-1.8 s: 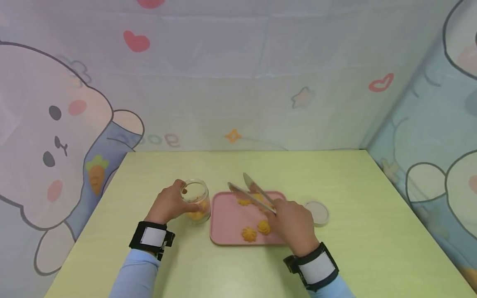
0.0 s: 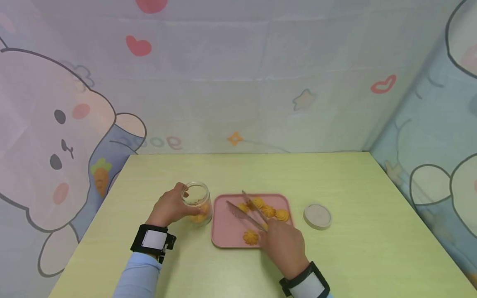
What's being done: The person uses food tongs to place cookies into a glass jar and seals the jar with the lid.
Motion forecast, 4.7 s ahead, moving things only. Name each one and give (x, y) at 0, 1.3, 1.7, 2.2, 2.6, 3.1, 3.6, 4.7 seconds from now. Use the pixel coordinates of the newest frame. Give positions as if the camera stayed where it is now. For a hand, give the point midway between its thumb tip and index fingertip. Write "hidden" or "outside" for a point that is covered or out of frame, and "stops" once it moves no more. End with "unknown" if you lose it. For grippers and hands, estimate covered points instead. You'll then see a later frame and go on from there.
metal food tongs: (250, 212) (252, 211) (251, 211) (252, 211) (252, 208) (251, 199) (246, 190) (233, 187)
yellow swirl cookie: (244, 207) (244, 202) (242, 202) (241, 201) (242, 199) (241, 190) (234, 181) (223, 208)
right hand: (268, 226) (271, 226) (271, 226) (270, 225) (271, 224) (273, 218) (266, 209) (254, 204)

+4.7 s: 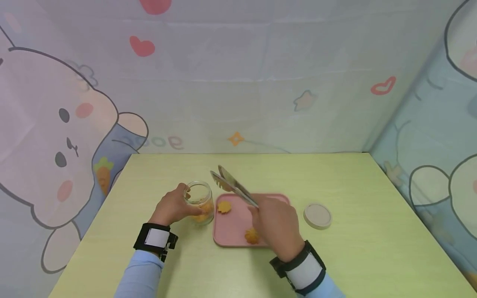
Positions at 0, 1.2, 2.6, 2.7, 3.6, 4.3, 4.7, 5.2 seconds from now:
metal food tongs: (234, 186) (243, 206) (216, 189) (218, 188) (238, 190) (258, 196) (267, 203) (268, 206)
right hand: (255, 203) (262, 219) (241, 201) (242, 200) (259, 204) (277, 213) (285, 219) (286, 222)

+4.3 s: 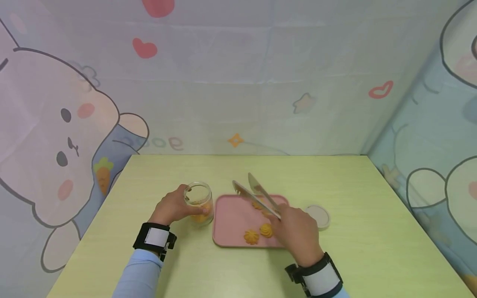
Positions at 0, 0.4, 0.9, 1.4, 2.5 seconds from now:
metal food tongs: (257, 196) (266, 204) (266, 206) (255, 211) (255, 211)
yellow swirl cookie: (258, 204) (258, 204) (258, 204) (249, 203) (248, 202)
right hand: (276, 213) (284, 219) (284, 223) (275, 229) (273, 227)

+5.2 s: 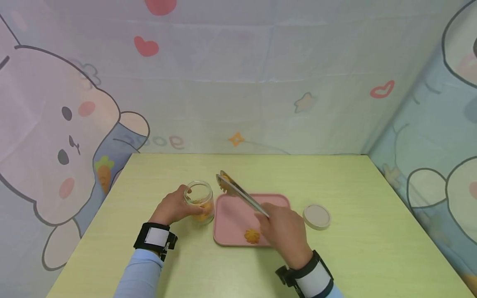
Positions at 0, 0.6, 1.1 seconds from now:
metal food tongs: (242, 193) (221, 186) (215, 186)
yellow swirl cookie: (226, 182) (205, 176) (197, 199)
right hand: (262, 210) (242, 198) (239, 202)

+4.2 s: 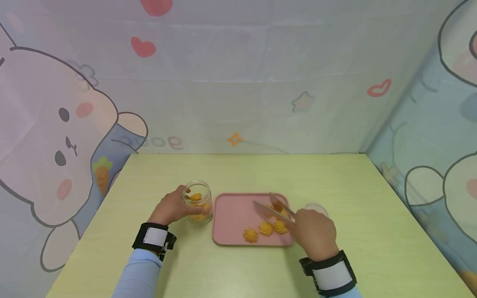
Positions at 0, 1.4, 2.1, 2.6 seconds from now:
metal food tongs: (276, 209) (267, 210) (265, 209) (264, 207)
yellow swirl cookie: (268, 212) (266, 207) (263, 204) (262, 202)
right hand: (293, 222) (284, 227) (282, 224) (281, 222)

